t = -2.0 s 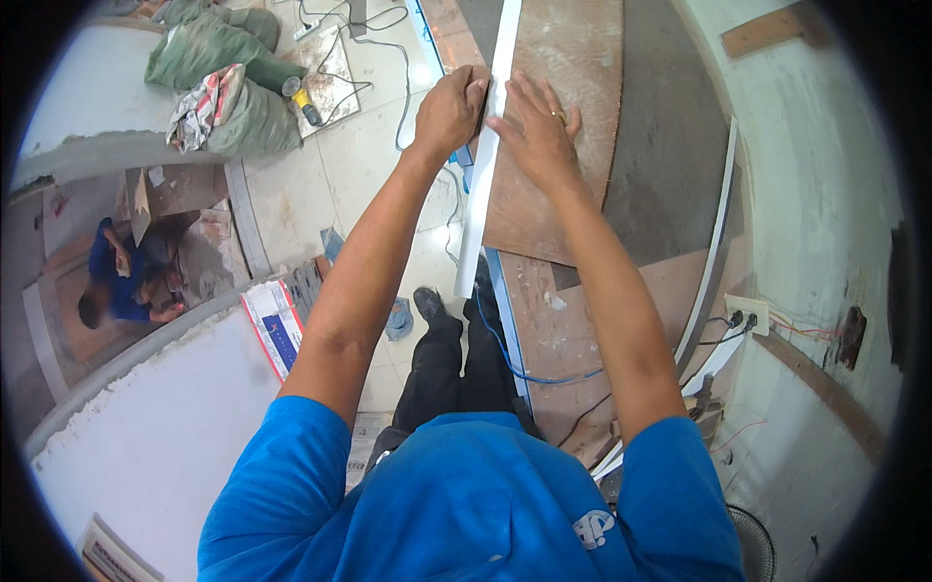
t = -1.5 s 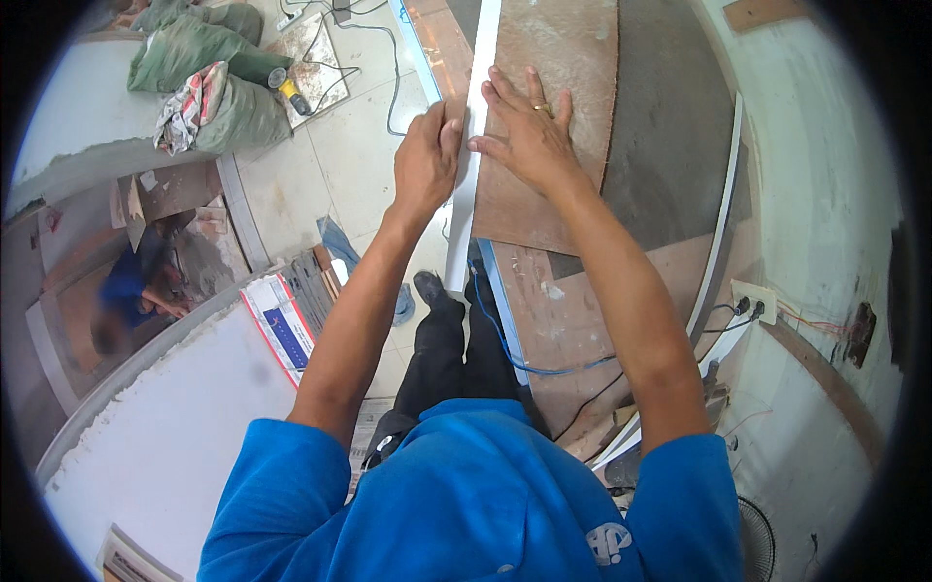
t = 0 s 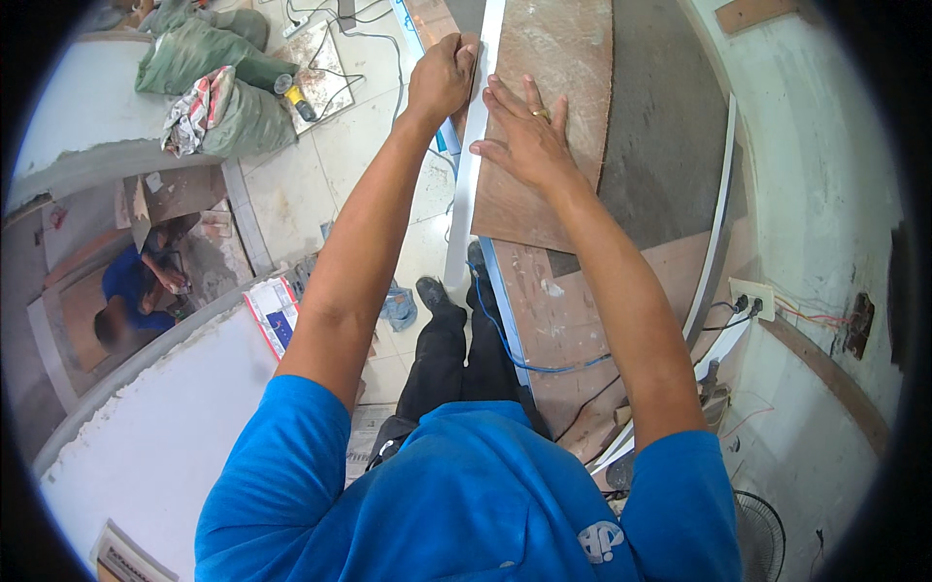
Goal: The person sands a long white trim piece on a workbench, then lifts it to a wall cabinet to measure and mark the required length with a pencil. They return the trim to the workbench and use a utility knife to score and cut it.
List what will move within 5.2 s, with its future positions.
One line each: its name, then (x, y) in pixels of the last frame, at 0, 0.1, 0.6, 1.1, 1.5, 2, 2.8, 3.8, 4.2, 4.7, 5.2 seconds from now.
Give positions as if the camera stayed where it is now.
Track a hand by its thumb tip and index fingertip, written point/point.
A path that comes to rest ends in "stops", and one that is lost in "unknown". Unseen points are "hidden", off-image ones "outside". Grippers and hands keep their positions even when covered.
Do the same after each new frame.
long white trim strip: (481, 90) (478, 89) (481, 80) (483, 71) (482, 84) (486, 70) (490, 64) (492, 55) (493, 37) (493, 47) (493, 58)
brown sanding block: (469, 58) (464, 57) (460, 130) (468, 69) (458, 114) (459, 125) (467, 93) (466, 99) (467, 74) (468, 73) (461, 114)
left hand: (470, 47)/(465, 49) (468, 57)/(460, 57) (461, 131)/(455, 114) (468, 63)/(463, 62) (456, 114)/(452, 109) (458, 125)/(452, 111) (466, 90)/(460, 83) (475, 103)/(461, 91) (476, 75)/(457, 63) (479, 76)/(462, 66) (468, 121)/(455, 107)

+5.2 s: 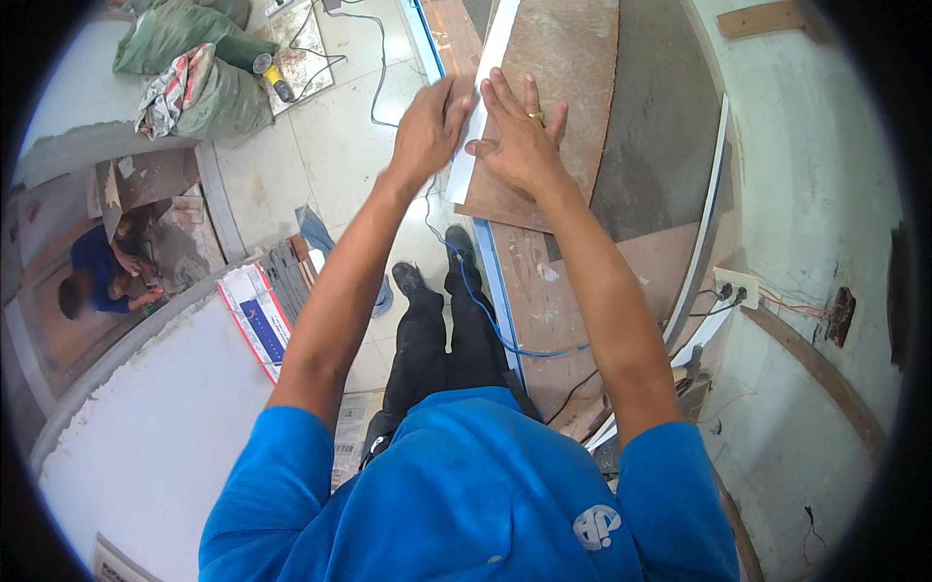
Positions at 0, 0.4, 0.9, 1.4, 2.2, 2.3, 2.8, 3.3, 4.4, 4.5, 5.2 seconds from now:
long white trim strip: (497, 41) (497, 29) (502, 21) (503, 31) (502, 21) (500, 23) (495, 24) (493, 24) outside outside outside
brown sanding block: (462, 95) (464, 80) (467, 67) (468, 63) (467, 60) (466, 58) (461, 83) (465, 54) (462, 75) stops
left hand: (469, 101)/(454, 87) (470, 85)/(456, 70) (478, 71)/(458, 51) (477, 62)/(459, 51) (480, 63)/(459, 48) (478, 59)/(458, 45) (467, 84)/(453, 72) (472, 61)/(457, 51) (472, 70)/(458, 56) stops
right hand: (472, 148)/(488, 88) (470, 144)/(485, 83) (474, 131)/(490, 73) (454, 189)/(473, 109) (475, 136)/(490, 87) (473, 137)/(486, 88) (477, 137)/(483, 89) (476, 132)/(484, 85) (465, 173)/(485, 108) (465, 174)/(486, 108) (472, 175)/(489, 133)

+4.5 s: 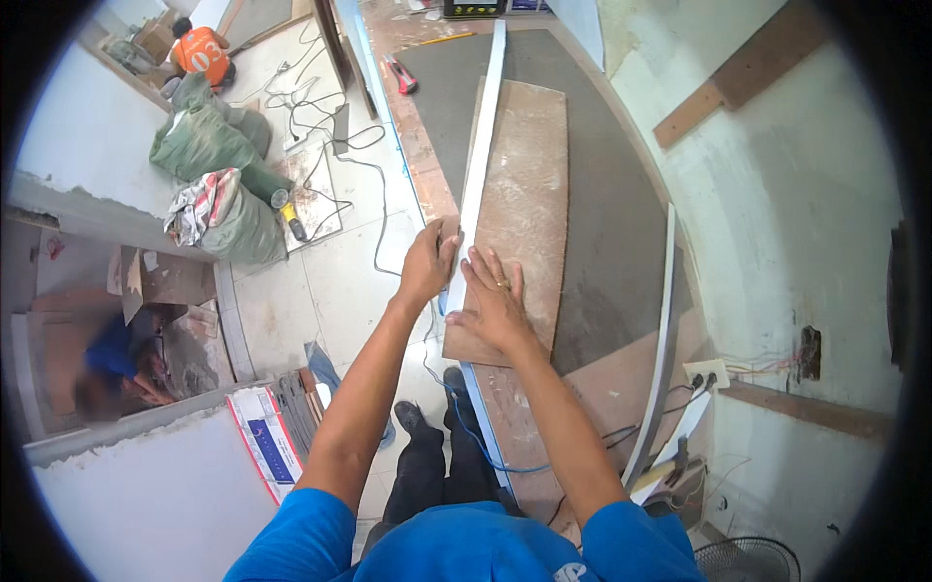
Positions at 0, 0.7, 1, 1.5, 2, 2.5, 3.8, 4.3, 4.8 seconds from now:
long white trim strip: (479, 162) (474, 158) (474, 163) (478, 166) (475, 161) (467, 178) (466, 229) (454, 283) (461, 285)
brown sanding block: (449, 233) (446, 232) (445, 232) (432, 234) (324, 432) (281, 469) (284, 443) (299, 459) (304, 461)
left hand: (453, 233)/(441, 218) (456, 237)/(441, 220) (449, 233)/(437, 218) (426, 233)/(416, 223) (308, 418)/(320, 408) (272, 453)/(283, 446) (272, 430)/(283, 430) (289, 443)/(299, 442) (296, 446)/(304, 441)
right hand: (452, 321)/(466, 264) (457, 321)/(470, 285) (451, 262)/(475, 236) (448, 266)/(471, 236) (456, 258)/(477, 237) (458, 301)/(472, 282) (460, 360)/(479, 345) (444, 411)/(457, 394) (450, 416)/(465, 400)

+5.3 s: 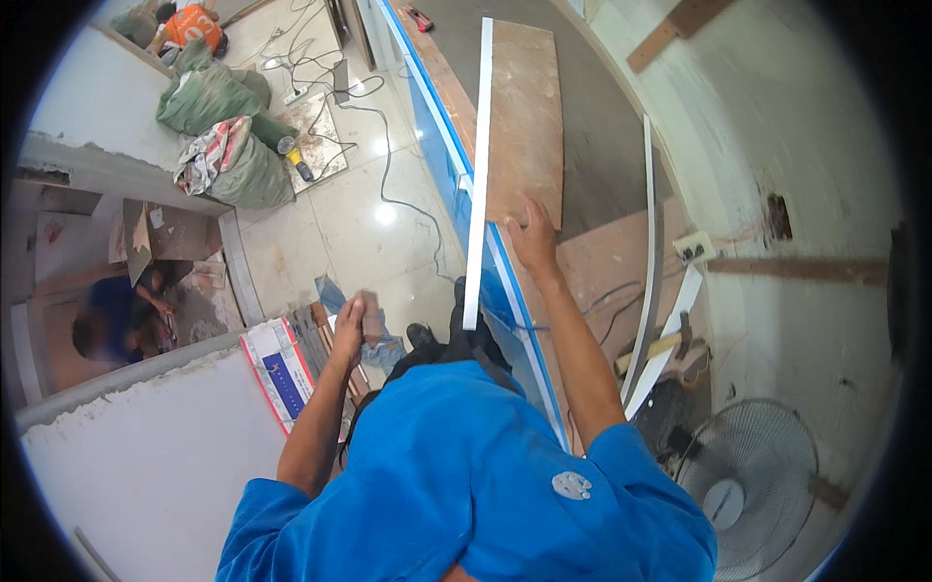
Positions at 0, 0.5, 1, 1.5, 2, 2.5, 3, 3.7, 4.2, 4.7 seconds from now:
long white trim strip: (481, 164) (480, 144) (477, 155) (479, 156) (478, 160) (476, 162) (479, 166) (478, 160) (480, 156) (481, 150)
brown sanding block: (371, 316) (462, 109) (472, 105) (473, 130) (471, 129) (469, 116) (470, 156) (473, 109) (475, 100) (472, 96)
left hand: (360, 297)/(369, 293) (465, 106)/(453, 102) (475, 103)/(466, 106) (478, 120)/(466, 126) (477, 119)/(464, 123) (476, 121)/(465, 123) (475, 146)/(463, 147) (480, 103)/(464, 107) (479, 94)/(463, 97) (479, 91)/(463, 94)
right hand: (510, 220)/(521, 195) (484, 150)/(487, 112) (481, 153)/(484, 117) (485, 151)/(486, 115) (482, 149)/(482, 113) (482, 148)/(483, 114) (483, 148)/(486, 114) (483, 172)/(486, 128) (460, 218)/(457, 182) (474, 256)/(467, 258)

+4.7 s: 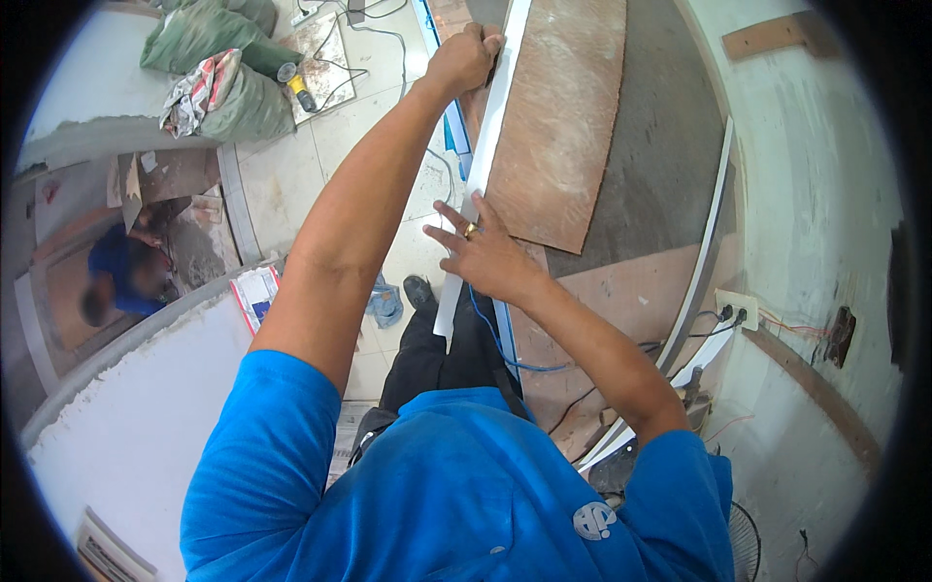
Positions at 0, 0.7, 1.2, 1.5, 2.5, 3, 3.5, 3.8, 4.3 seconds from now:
brown sanding block: (491, 41) (492, 42) (490, 45) (487, 69) (477, 103) (482, 71) (425, 177) (453, 235) (448, 307)
left hand: (500, 36)/(479, 35) (500, 39)/(478, 40) (499, 43)/(478, 42) (495, 71)/(474, 69) (485, 103)/(466, 97) (494, 74)/(475, 68) (424, 157)/(430, 150) (449, 216)/(457, 204) (455, 300)/(452, 274)
right hand: (459, 271)/(450, 270) (485, 149)/(504, 84) (486, 147)/(506, 81) (487, 146)/(505, 83) (488, 142)/(505, 81) (498, 128)/(500, 82) (498, 127)/(503, 82) unknown

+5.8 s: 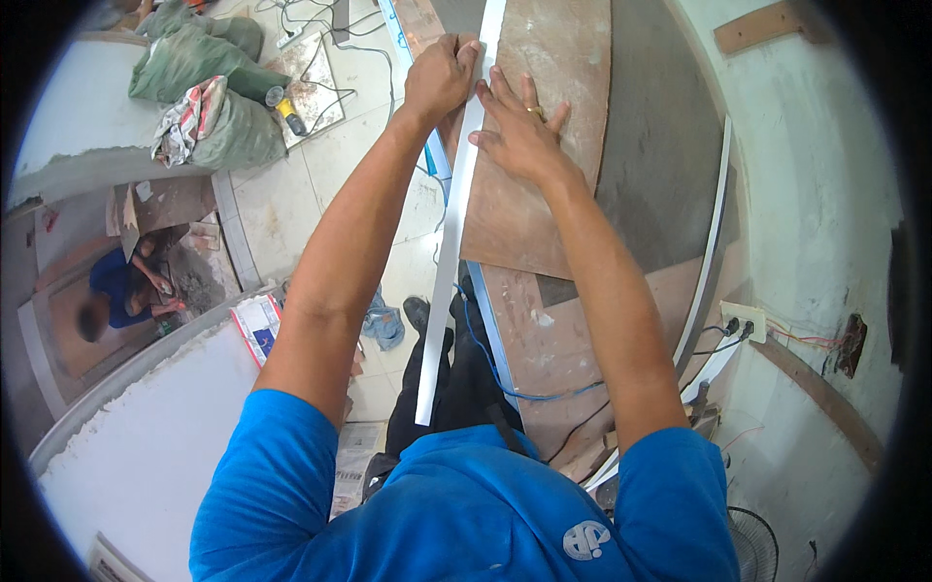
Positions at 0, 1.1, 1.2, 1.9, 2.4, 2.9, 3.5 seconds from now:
brown sanding block: (469, 52) (455, 117) (456, 85) (458, 97) (464, 80) (453, 92) (463, 108)
left hand: (475, 45)/(460, 48) (462, 109)/(447, 113) (465, 94)/(449, 100) (464, 106)/(445, 103) (471, 77)/(453, 82) (464, 83)/(451, 88) (471, 113)/(450, 115)
right hand: (475, 136)/(482, 87) (478, 132)/(482, 82) (476, 133)/(480, 83) (478, 133)/(483, 84) (471, 189)/(484, 117) (464, 187)/(481, 118) (470, 178)/(482, 111)

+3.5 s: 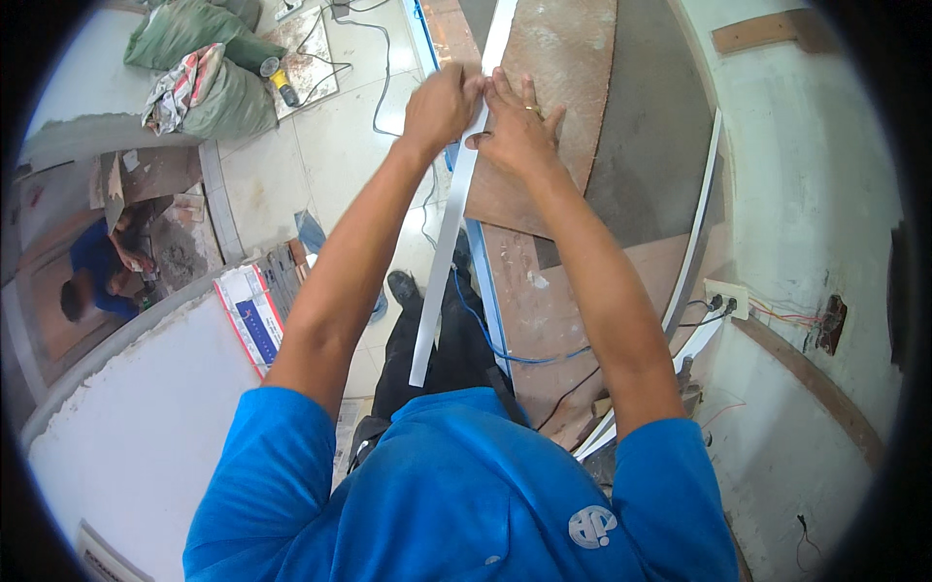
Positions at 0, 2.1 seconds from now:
long white trim strip: (467, 157) (459, 199)
brown sanding block: (472, 79) (413, 221)
left hand: (480, 83)/(458, 85) (404, 202)/(408, 195)
right hand: (473, 144)/(488, 83) (476, 121)/(491, 66)

